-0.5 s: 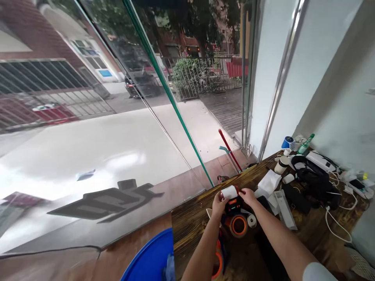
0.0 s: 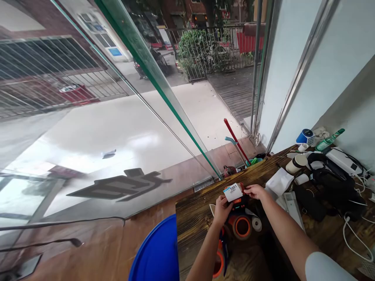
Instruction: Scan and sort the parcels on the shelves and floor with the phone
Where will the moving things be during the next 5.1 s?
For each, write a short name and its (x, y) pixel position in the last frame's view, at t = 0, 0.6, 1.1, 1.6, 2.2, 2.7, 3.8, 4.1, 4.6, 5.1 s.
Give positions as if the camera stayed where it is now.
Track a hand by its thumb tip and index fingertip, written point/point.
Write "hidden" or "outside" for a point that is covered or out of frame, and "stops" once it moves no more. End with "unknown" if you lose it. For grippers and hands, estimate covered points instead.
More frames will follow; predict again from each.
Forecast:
large white label roll: (233, 193) (235, 190) (239, 186) (231, 196) (270, 235) outside outside outside outside outside
torn-off white label: hidden hidden hidden hidden hidden hidden outside outside (237, 278) (237, 278)
black and orange label printer: (237, 205) (237, 205) (236, 197) (237, 192) stops
left hand: (232, 203)/(234, 197) (230, 201)/(234, 195) (236, 195)/(234, 191) (233, 204)/(235, 199) (277, 250)/(265, 233) outside outside outside outside outside
right hand: (243, 186)/(243, 187) (242, 188)/(243, 188) (242, 189)/(243, 190) (245, 200)/(241, 191) (273, 244)/(263, 224) (292, 279)/(280, 275) outside outside outside (328, 278)/(310, 278)

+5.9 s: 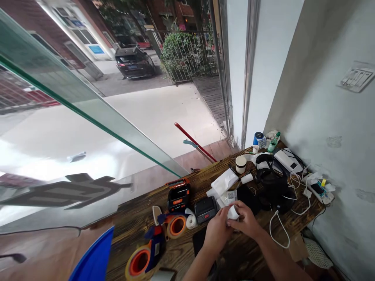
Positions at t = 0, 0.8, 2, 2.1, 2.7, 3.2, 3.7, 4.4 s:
large white label roll: (233, 212) (233, 223) hidden hidden (224, 204) stops
left hand: (227, 225)/(232, 209) (237, 234)/(239, 224) (218, 190)/(222, 180) (217, 187)/(222, 178) (201, 227)/(205, 220) (194, 257)/(200, 246) (192, 259)/(195, 247) (194, 229)/(193, 222)
right hand: (227, 223)/(228, 218) (227, 234)/(220, 219) (243, 166)/(245, 164) (244, 166)/(245, 164) (226, 208)/(222, 201) (227, 207)/(223, 196) (227, 207)/(226, 192) (210, 245)/(204, 238)

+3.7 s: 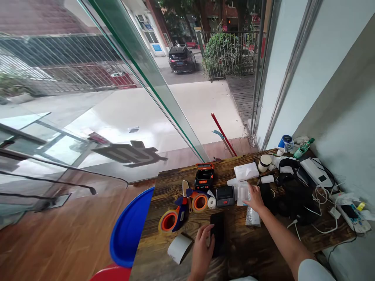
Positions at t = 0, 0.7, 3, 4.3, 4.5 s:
small white paper roll: (212, 201) (212, 202) (178, 256) (202, 174) (204, 176)
left hand: (212, 232)/(215, 224) (215, 208)/(215, 202) unknown
right hand: (245, 199)/(246, 185) (228, 226)/(224, 219) (176, 253)/(182, 241) (201, 175)/(203, 174) (202, 177)/(204, 175)

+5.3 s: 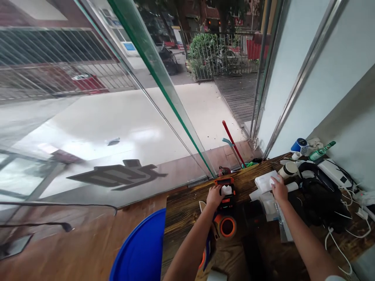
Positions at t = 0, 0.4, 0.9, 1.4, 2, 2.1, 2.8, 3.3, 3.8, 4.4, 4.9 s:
white tissue: (271, 180) (269, 186) (257, 238) outside outside outside hidden hidden hidden hidden hidden
left hand: (224, 195)/(224, 187) (216, 227)/(217, 211) (266, 272)/(242, 225) outside outside unknown
right hand: (275, 186)/(271, 179) (276, 182)/(273, 183) (269, 248)/(273, 248) unknown

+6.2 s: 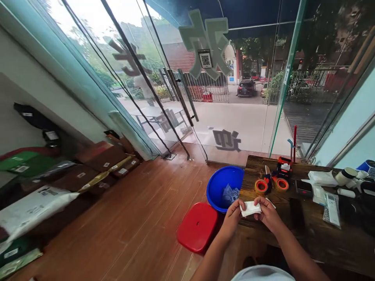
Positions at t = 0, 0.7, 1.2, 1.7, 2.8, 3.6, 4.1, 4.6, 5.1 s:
white tissue: (251, 208) (272, 180) (275, 166) hidden (281, 163) stops
left hand: (245, 206)/(242, 211) (273, 172)/(271, 178) (278, 161)/(276, 166) unknown
right hand: (255, 202)/(255, 206) (274, 179)/(273, 179) (280, 167)/(281, 169) (280, 163)/(281, 162) (281, 164)/(281, 164) (282, 165)/(281, 163) (282, 164)/(280, 162) (282, 163)/(281, 163) (284, 164)/(283, 166)

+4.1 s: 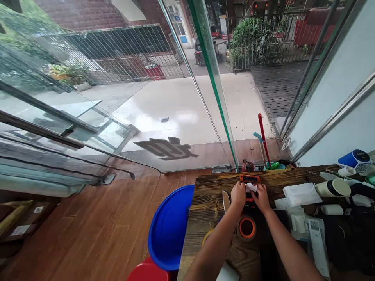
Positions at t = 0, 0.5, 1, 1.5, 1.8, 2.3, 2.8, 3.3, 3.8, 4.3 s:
left hand: (243, 188)/(244, 188) (243, 190)/(245, 191) (245, 190)/(247, 182) (243, 198)/(248, 195) (242, 197)/(248, 192) (242, 189)/(242, 189) (250, 189)/(250, 185) (248, 190)/(249, 187) (244, 190)/(248, 186) (240, 196)/(249, 189)
right hand: (252, 190)/(249, 187) (251, 190)/(251, 188) (252, 200)/(253, 197) (254, 199)/(255, 198) (254, 192)/(257, 193) (254, 196)/(256, 197) (254, 195)/(255, 195) (253, 195)/(255, 196) (255, 196)/(255, 197) (253, 196)/(252, 198)

